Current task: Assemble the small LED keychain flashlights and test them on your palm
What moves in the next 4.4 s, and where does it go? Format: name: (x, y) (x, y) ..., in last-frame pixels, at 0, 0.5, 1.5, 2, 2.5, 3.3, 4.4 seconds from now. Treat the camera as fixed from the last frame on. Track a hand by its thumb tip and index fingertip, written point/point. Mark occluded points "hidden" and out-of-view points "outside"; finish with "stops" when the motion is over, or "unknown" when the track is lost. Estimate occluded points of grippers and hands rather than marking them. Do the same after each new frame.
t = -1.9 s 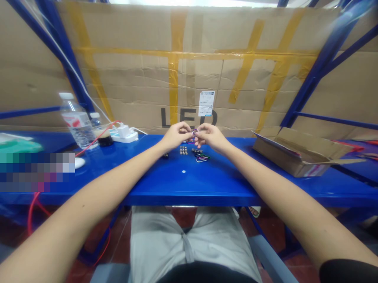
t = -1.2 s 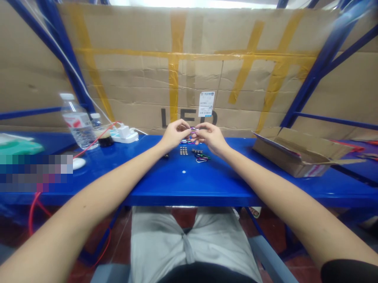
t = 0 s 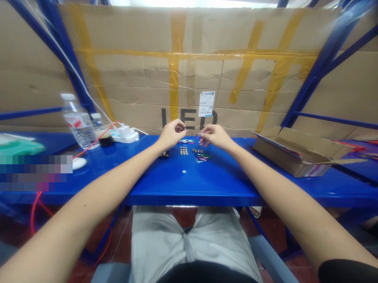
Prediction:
blue flashlight cap with carabiner: (200, 137) (203, 139) (202, 153) (201, 154) (201, 154) (201, 154) hidden
purple flashlight body: (182, 143) (182, 143) (182, 143) (182, 143) (181, 143) (179, 142) (186, 134)
purple flashlight cap with carabiner: (190, 143) (190, 143) (190, 143) (190, 143) (190, 143) (190, 143) (194, 134)
left hand: (187, 132)/(185, 129) (178, 135)/(178, 134) (193, 146)/(197, 149) (177, 140)/(186, 141) (177, 146)/(188, 148) (177, 143)/(181, 144) (186, 135)/(192, 134)
right hand: (196, 135)/(201, 134) (201, 139)/(204, 139) (203, 157)/(205, 153) (202, 154)/(208, 153) (203, 147)/(209, 150) (206, 141)/(209, 145) (196, 138)/(195, 132)

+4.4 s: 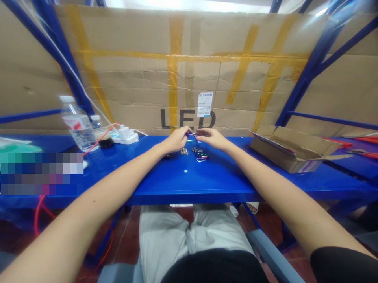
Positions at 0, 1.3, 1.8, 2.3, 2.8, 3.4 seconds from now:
purple flashlight body: (188, 134) (190, 141) (184, 139) (185, 144) stops
left hand: (186, 136)/(192, 134) (194, 137)/(191, 141) (184, 136)/(187, 137) (184, 143)/(186, 147) (180, 143)/(186, 147) (179, 144)/(184, 146)
right hand: (196, 138)/(195, 133) (197, 136)/(196, 137) (198, 136)/(198, 138) (198, 137)/(198, 139) stops

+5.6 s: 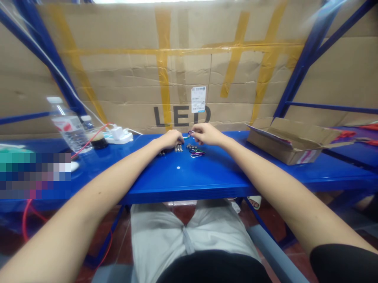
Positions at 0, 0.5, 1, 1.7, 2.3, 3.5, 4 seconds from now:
purple flashlight body: (178, 141) (178, 141) (177, 140) (161, 132) (151, 149) hidden hidden
left hand: (180, 142)/(184, 145) (180, 142)/(182, 144) (174, 142)/(184, 144) (159, 139)/(159, 140) (163, 141)/(155, 148) (187, 132)/(185, 131) (189, 129)/(183, 129)
right hand: (191, 134)/(192, 136) (191, 134)/(192, 136) (191, 134)/(192, 136) (190, 135)/(192, 137) (190, 135)/(193, 138) (186, 130)/(192, 126) (186, 126)/(190, 125)

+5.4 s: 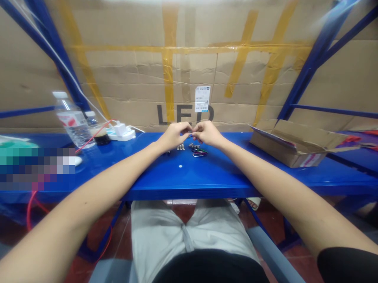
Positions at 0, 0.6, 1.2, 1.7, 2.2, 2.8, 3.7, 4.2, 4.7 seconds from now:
purple flashlight cap with carabiner: (193, 134) (191, 134) (189, 132) (190, 132) (192, 133) (202, 133) (205, 139) (203, 141) (203, 145)
left hand: (189, 133)/(192, 133) (187, 134)/(189, 133) (186, 131)/(188, 130) (188, 133)/(188, 131) (189, 133)/(190, 132) (187, 132)/(191, 131) (196, 143)/(198, 142) (191, 140)/(199, 142) (185, 143)/(191, 144)
right hand: (188, 135)/(193, 136) (189, 136)/(192, 137) (192, 135)/(188, 136) (193, 136)/(189, 138) (191, 137)/(193, 138) (202, 134)/(204, 134) (206, 140)/(207, 140) (205, 142)/(206, 141) (203, 145)/(202, 146)

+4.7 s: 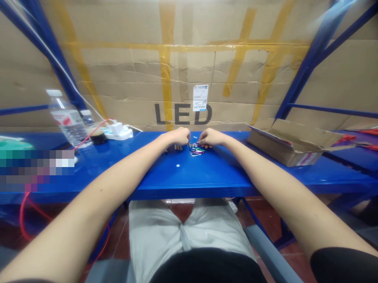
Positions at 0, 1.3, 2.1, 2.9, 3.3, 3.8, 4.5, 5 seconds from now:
purple flashlight cap with carabiner: (201, 144) (200, 148) (199, 152) stops
green flashlight body: hidden hidden (176, 137) (188, 125) (188, 125) (188, 127) (181, 128) (180, 138)
green flashlight cap with carabiner: (185, 136) (185, 136) (183, 137) (195, 124) stops
left hand: (183, 142)/(188, 143) (179, 134)/(186, 133) (172, 137)/(176, 137) (192, 126)/(194, 124) (189, 126)/(191, 126) (188, 127)/(190, 128) (182, 130)/(185, 130) (178, 138)/(182, 142)
right hand: (200, 144)/(200, 145) (198, 144)/(200, 143) (199, 148)/(201, 149) (189, 132)/(194, 132) (194, 126)/(194, 128) (193, 126)/(195, 130) stops

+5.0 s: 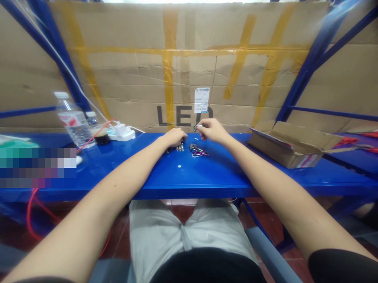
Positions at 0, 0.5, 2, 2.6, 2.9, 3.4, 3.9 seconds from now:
green flashlight body: (181, 139) (181, 139) (176, 139) (174, 137) (166, 136) (169, 147) (170, 149)
left hand: (180, 139)/(184, 143) (178, 140)/(183, 143) (172, 141)/(177, 143) (173, 139)/(176, 139) (167, 133)/(168, 134) (176, 146)/(170, 143) (178, 138)/(182, 138)

